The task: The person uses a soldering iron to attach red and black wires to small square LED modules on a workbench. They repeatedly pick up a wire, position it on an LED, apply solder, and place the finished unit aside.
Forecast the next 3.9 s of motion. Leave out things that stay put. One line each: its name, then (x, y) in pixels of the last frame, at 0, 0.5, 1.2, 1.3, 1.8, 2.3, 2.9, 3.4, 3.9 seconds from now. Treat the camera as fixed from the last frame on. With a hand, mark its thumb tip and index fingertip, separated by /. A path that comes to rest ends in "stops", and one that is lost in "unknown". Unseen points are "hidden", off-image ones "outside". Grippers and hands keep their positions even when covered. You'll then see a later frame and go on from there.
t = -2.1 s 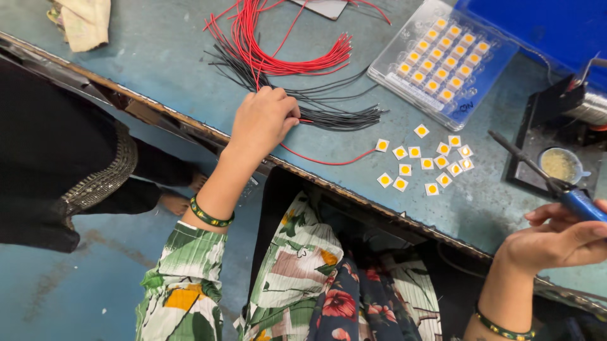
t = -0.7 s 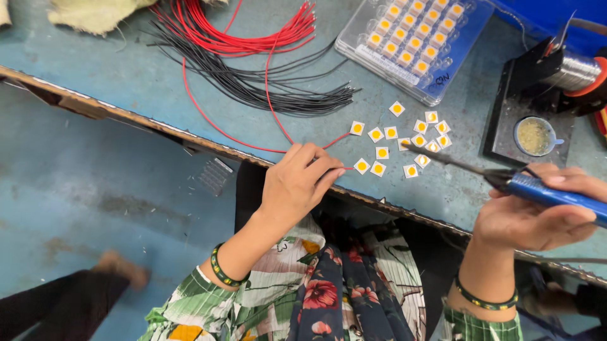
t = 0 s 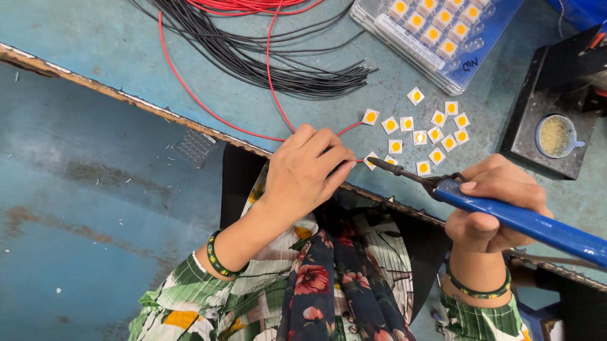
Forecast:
blue soldering iron: (465, 196) (464, 190) (457, 184) (455, 184) (507, 189) (579, 185) (562, 183) (552, 175) (543, 166)
red wire: (211, 113) (211, 113) (211, 113) (211, 113) (211, 113) (211, 113) (191, 93) (204, 100) (204, 100)
red wire: (270, 83) (270, 76) (267, 68) (267, 67) (266, 67) (264, 72) (242, 52) (250, 62) (250, 62)
white and yellow square LED module: (370, 117) (370, 117) (370, 117) (370, 117) (370, 117) (370, 117) (355, 74) stops
white and yellow square LED module: (371, 160) (371, 160) (371, 160) (371, 160) (371, 160) (371, 160) (355, 97) stops
white and yellow square LED module: (391, 162) (391, 162) (391, 162) (391, 162) (391, 162) (391, 162) (391, 162) (378, 154) (384, 158)
left hand: (351, 164)/(348, 159) (352, 160)/(351, 154) (357, 158)/(353, 151) (357, 158)/(352, 149) (356, 152)/(348, 150) (349, 148)/(341, 147) (350, 131)/(348, 118) (374, 157)/(370, 141) outside
right hand: (480, 229)/(525, 195) (480, 219)/(494, 179) (473, 203)/(480, 167) (469, 203)/(480, 169) (553, 224)/(566, 197) outside/(603, 191) (590, 226)/(578, 193) (577, 214)/(566, 186) (564, 206)/(556, 177)

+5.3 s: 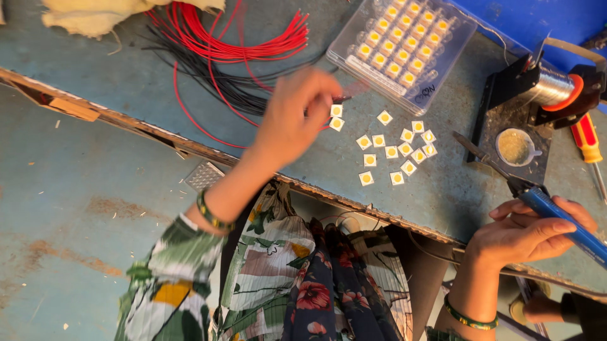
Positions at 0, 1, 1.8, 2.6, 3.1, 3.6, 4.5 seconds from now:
blue soldering iron: (536, 199) (484, 210) (473, 211) (454, 201) (476, 203) (515, 191) (524, 183)
red wire: (251, 76) (270, 115) (270, 113) (272, 112) (272, 110) (273, 109) (236, 82)
white and yellow square LED module: (366, 178) (366, 178) (366, 178) (366, 178) (366, 178) (366, 178) (342, 118)
left hand: (325, 100)/(330, 98) (353, 187)/(352, 182) (352, 182)/(352, 181) (355, 184)/(356, 182) (357, 182)/(357, 179) (356, 183)/(356, 177) (330, 119)/(320, 109)
right hand: (573, 230)/(554, 206) (531, 233)/(518, 203) (520, 222)/(507, 201) (485, 219)/(486, 192) (518, 223)/(516, 200) (565, 227)/(552, 201) (561, 213)/(542, 190)

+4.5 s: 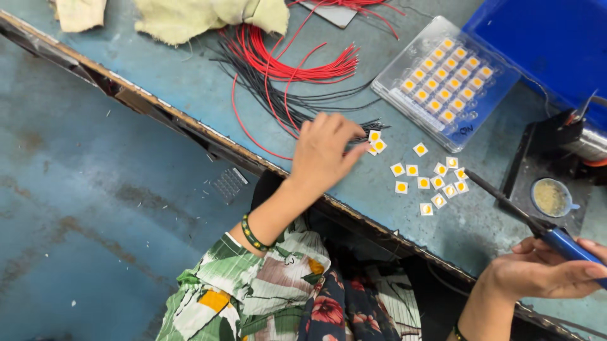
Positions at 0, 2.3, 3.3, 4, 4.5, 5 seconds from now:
blue soldering iron: (556, 237) hidden (551, 238) (546, 245) (549, 241) (545, 253)
red wire: (285, 100) (295, 123) stops
red wire: hidden (353, 89) (308, 134) (300, 133) (297, 124) (297, 127)
white and yellow square LED module: (401, 188) (401, 188) (402, 187) (397, 201) stops
left hand: (364, 145)/(357, 134) (445, 120)/(441, 118) (393, 192)/(394, 175) (375, 205)/(387, 193) (388, 216)/(380, 192) (372, 206)/(375, 200)
right hand: (594, 274)/(574, 246) outside/(593, 216) (602, 274)/(575, 244) (596, 283)/(569, 251) (595, 276)/(569, 248) outside/(572, 264)

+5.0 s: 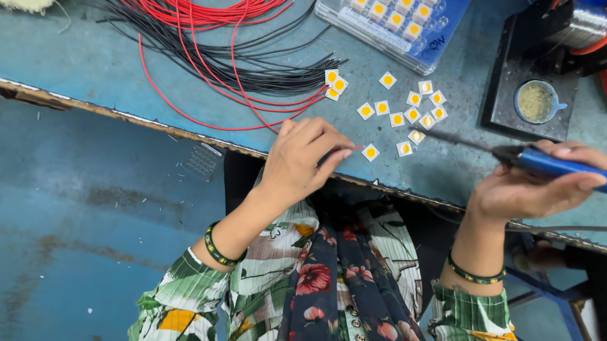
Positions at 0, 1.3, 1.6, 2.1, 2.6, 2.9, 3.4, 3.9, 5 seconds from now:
blue soldering iron: (533, 160) (467, 180) (466, 178) (463, 174) (448, 170) (494, 173) (475, 183) (474, 181) (467, 168)
red wire: (239, 83) (248, 83) (247, 82) (249, 83) (251, 82) stops
left hand: (346, 155)/(348, 148) (359, 154)/(353, 153) (359, 154)/(353, 152) (360, 155)/(356, 151) (360, 154)/(358, 148) (360, 154)/(359, 149) (362, 152)/(358, 148) stops
right hand: (601, 181)/(560, 165) (495, 205)/(499, 171) (494, 204)/(498, 170) (488, 199)/(494, 163) (463, 187)/(471, 153) (542, 201)/(545, 171) (505, 208)/(511, 178) (500, 207)/(506, 178) (490, 187)/(499, 154)

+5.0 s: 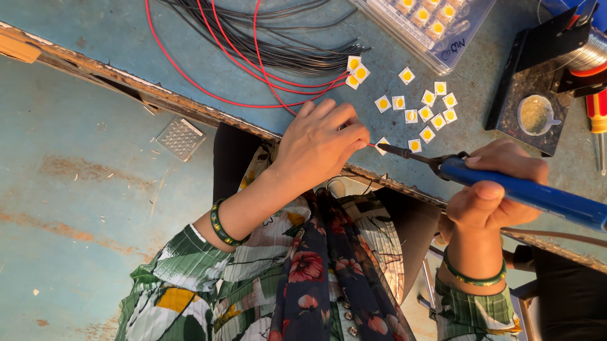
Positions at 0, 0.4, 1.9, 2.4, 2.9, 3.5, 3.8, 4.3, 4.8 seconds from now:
blue soldering iron: (465, 172) (462, 171) (470, 168) (465, 166) (472, 171) (559, 190) (560, 179) (544, 187) (530, 180)
red wire: (260, 59) (259, 59) (259, 62) (260, 62) (258, 61) (259, 58) (262, 54) (268, 59) (239, 52)
white and yellow square LED module: (382, 146) (382, 146) (382, 146) (382, 146) (382, 146) (382, 146) (383, 146) (380, 154) (354, 90)
left hand: (365, 144)/(357, 144) (366, 144)/(360, 143) (364, 143)/(362, 137) (365, 143)/(363, 137) (366, 142)/(364, 137) (365, 141)/(359, 140) (359, 146)/(354, 145) (341, 154)/(351, 149) (331, 101)/(327, 95)
right hand: (488, 193)/(494, 162) (481, 187)/(487, 159) (495, 188)/(501, 159) (485, 179)/(492, 154) (510, 192)/(511, 164) outside/(591, 193) outside/(572, 181) (585, 214)/(553, 189) (572, 206)/(540, 182)

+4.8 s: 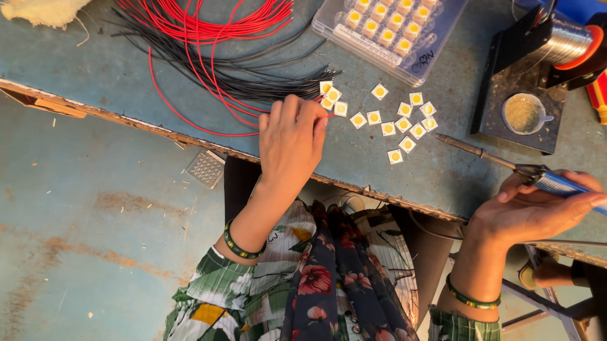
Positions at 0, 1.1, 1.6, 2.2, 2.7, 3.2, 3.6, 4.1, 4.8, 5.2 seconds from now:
blue soldering iron: (548, 181) (519, 170) (521, 173) (543, 187) (542, 186) (539, 188) (540, 188) (543, 187) (501, 194) (485, 200)
red wire: (218, 92) (250, 117) stops
red wire: hidden outside outside (284, 62) (283, 90) (276, 89) (282, 90) (263, 90) (271, 99) (273, 99)
white and yellow square LED module: (396, 156) (396, 156) (396, 156) (396, 156) (389, 154) (393, 162) (388, 164) stops
left hand: (326, 121)/(321, 116) outside outside (377, 104)/(370, 90) (379, 165)/(377, 144) (377, 169)/(383, 150) (381, 171)/(384, 152) (355, 151)/(364, 140) (361, 174)/(362, 169) (363, 175)/(364, 170)
right hand: (599, 207)/(562, 182) (563, 191)/(530, 167) (569, 193)/(533, 171) (592, 213)/(555, 186) (593, 214)/(553, 186) (581, 219)/(548, 188) (585, 215)/(548, 186) (595, 212)/(555, 185) (560, 210)/(542, 189) (526, 220)/(521, 198)

